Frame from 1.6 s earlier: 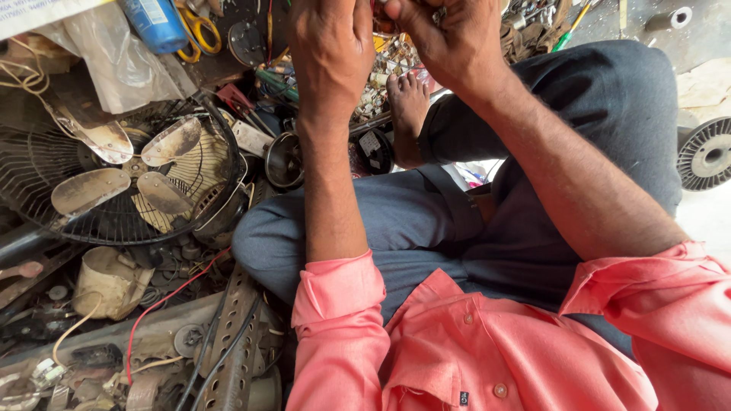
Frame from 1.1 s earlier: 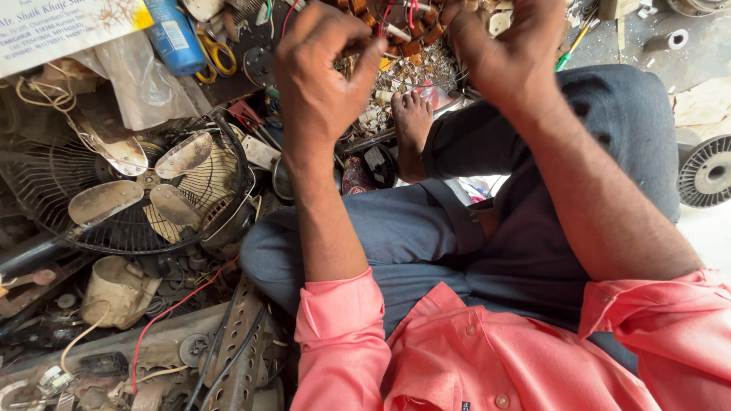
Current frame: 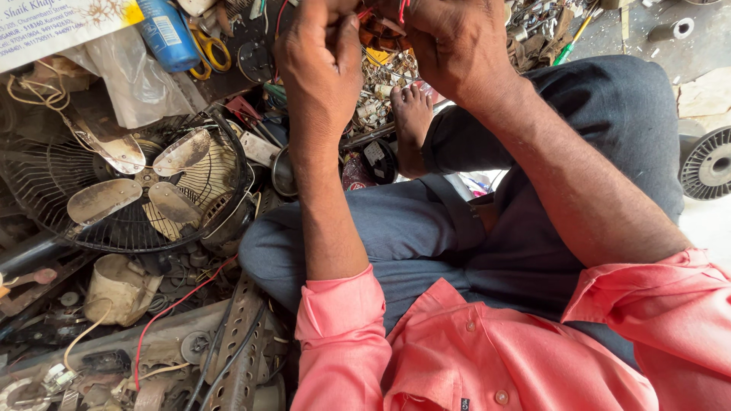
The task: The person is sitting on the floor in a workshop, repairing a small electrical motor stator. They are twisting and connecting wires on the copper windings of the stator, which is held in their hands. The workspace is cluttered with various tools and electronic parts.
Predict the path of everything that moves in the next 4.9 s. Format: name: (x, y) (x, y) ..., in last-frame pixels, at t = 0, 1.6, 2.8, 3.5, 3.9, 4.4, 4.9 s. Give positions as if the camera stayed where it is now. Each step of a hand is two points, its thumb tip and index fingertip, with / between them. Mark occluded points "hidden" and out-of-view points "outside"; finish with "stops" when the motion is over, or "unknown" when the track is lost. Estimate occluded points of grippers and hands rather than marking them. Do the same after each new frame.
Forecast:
left hand: (350, 15)/(349, 6) (373, 20)/(374, 2) (371, 17)/(365, 2) (383, 15)/outside (399, 22)/(398, 2) (386, 5)/(365, 5) (394, 12)/(386, 14)

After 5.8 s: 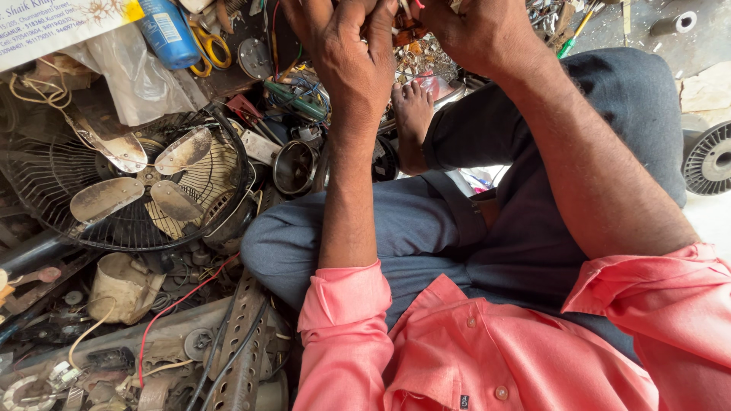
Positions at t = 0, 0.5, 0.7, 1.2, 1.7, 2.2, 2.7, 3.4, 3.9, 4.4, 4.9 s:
copper-wound motor stator with shaft: (404, 16) (402, 12) (401, 11) (405, 6) (396, 4) (399, 3) (403, 2) (402, 1) outside (399, 7) (398, 8)
left hand: outside (405, 6)/outside (390, 6)/outside (388, 24)/(390, 3) (395, 24)/(385, 14) (400, 30)/outside (401, 14)/(396, 8) (386, 12)/(390, 2) (413, 21)/(405, 9) (406, 17)/(397, 16) (393, 12)/(386, 10)

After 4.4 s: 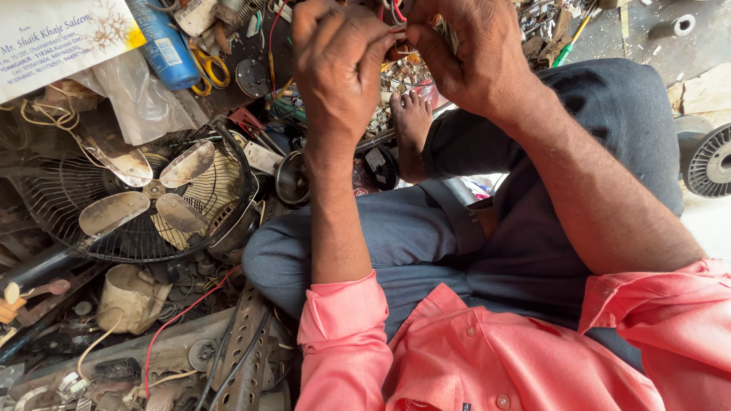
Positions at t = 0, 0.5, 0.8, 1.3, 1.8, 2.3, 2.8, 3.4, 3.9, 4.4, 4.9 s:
copper-wound motor stator with shaft: (386, 21) (385, 22) (387, 19) (390, 21) (400, 20) (400, 20) (399, 17) (399, 20) (401, 22) stops
left hand: (393, 30)/(384, 30) (381, 25)/(373, 24) (397, 27)/(393, 6) (391, 24)/outside (399, 16)/outside (402, 18)/(395, 3) (405, 20)/outside (401, 21)/outside (401, 21)/outside (410, 26)/(405, 9) (408, 29)/(403, 15)
right hand: (418, 34)/(423, 28) (415, 24)/(417, 23) (411, 22)/(413, 27) (414, 23)/(410, 20) (477, 18)/outside (424, 43)/(433, 27) (429, 31)/(431, 27) (434, 27)/(428, 25) (440, 32)/(430, 23) (456, 33)/(458, 17) (445, 37)/(447, 33)

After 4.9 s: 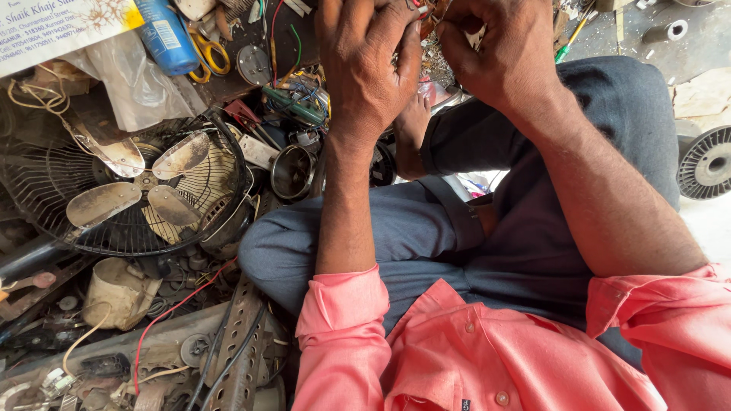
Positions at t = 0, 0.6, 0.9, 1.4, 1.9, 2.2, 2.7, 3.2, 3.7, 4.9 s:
copper-wound motor stator with shaft: (416, 11) outside outside (377, 42) (523, 237) (556, 328) (577, 370) (573, 357) (579, 364) (561, 340)
left hand: (418, 22)/(415, 8) (361, 42)/(362, 14) (365, 36)/outside (336, 14)/(321, 4) (488, 207)/(491, 188) (566, 337)/(559, 315) (647, 382)/(624, 363) (641, 346)/(627, 334) (656, 362)/(637, 350) (547, 351)/(554, 341)
right hand: (454, 31)/(457, 28) (447, 140)/(458, 122) (419, 133)/(416, 118) (414, 130)/(417, 119) (471, 165)/(459, 151) (615, 285)/(616, 236) outside/(635, 342) outside/(652, 357) outside/(644, 357) outside/(625, 409)

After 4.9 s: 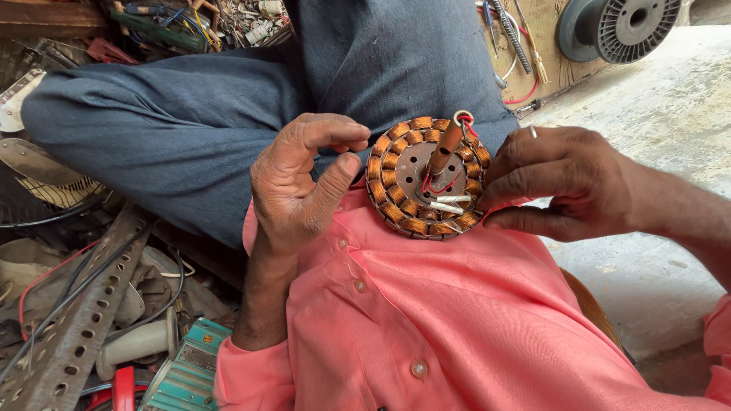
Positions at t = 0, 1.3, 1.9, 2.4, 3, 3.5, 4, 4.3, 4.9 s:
copper-wound motor stator with shaft: (429, 177) (425, 169) (411, 180) (418, 174) (436, 173) stops
left hand: (354, 156)/(356, 138) (456, 231)/(484, 214) (426, 212)/(439, 195) (410, 195)/(414, 180) outside outside unknown
right hand: (496, 232)/(483, 211) (498, 214)/(487, 211) (512, 188)/(500, 179) (470, 204)/(466, 184) (492, 168)/(482, 148) (509, 142)/(499, 122) (489, 132)/(482, 117) (497, 118)/(490, 103) (491, 111)/(488, 97)

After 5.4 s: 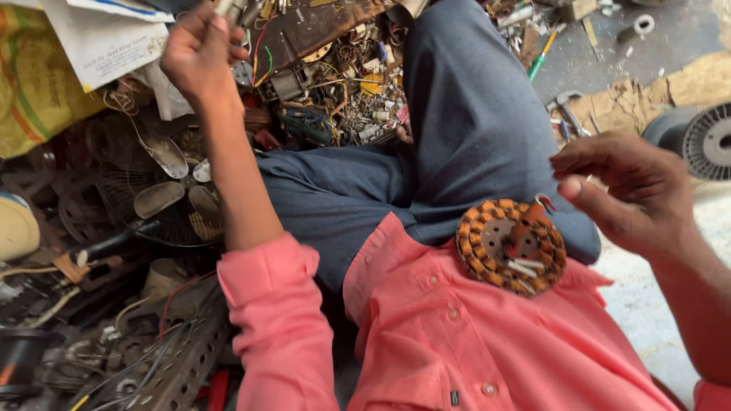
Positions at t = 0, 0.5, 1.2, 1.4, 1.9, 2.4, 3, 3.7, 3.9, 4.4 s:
small white insulating sleeve: (588, 179) (490, 165) (395, 151) (394, 150) (399, 152) (397, 159) (398, 160) (398, 158) (398, 160) (407, 155)
left hand: (218, 15)/(210, 5) (395, 144)/(394, 142) (393, 155)/(385, 146) (391, 154)/(384, 146) (391, 157)/(386, 156) (395, 160)/(390, 160) stops
right hand: (567, 187)/(560, 165) (410, 151)/(403, 129) (405, 154)/(401, 144) (404, 158)/(400, 145) (401, 160)/(399, 148) (401, 161)/(400, 150) (402, 160)/(403, 154) stops

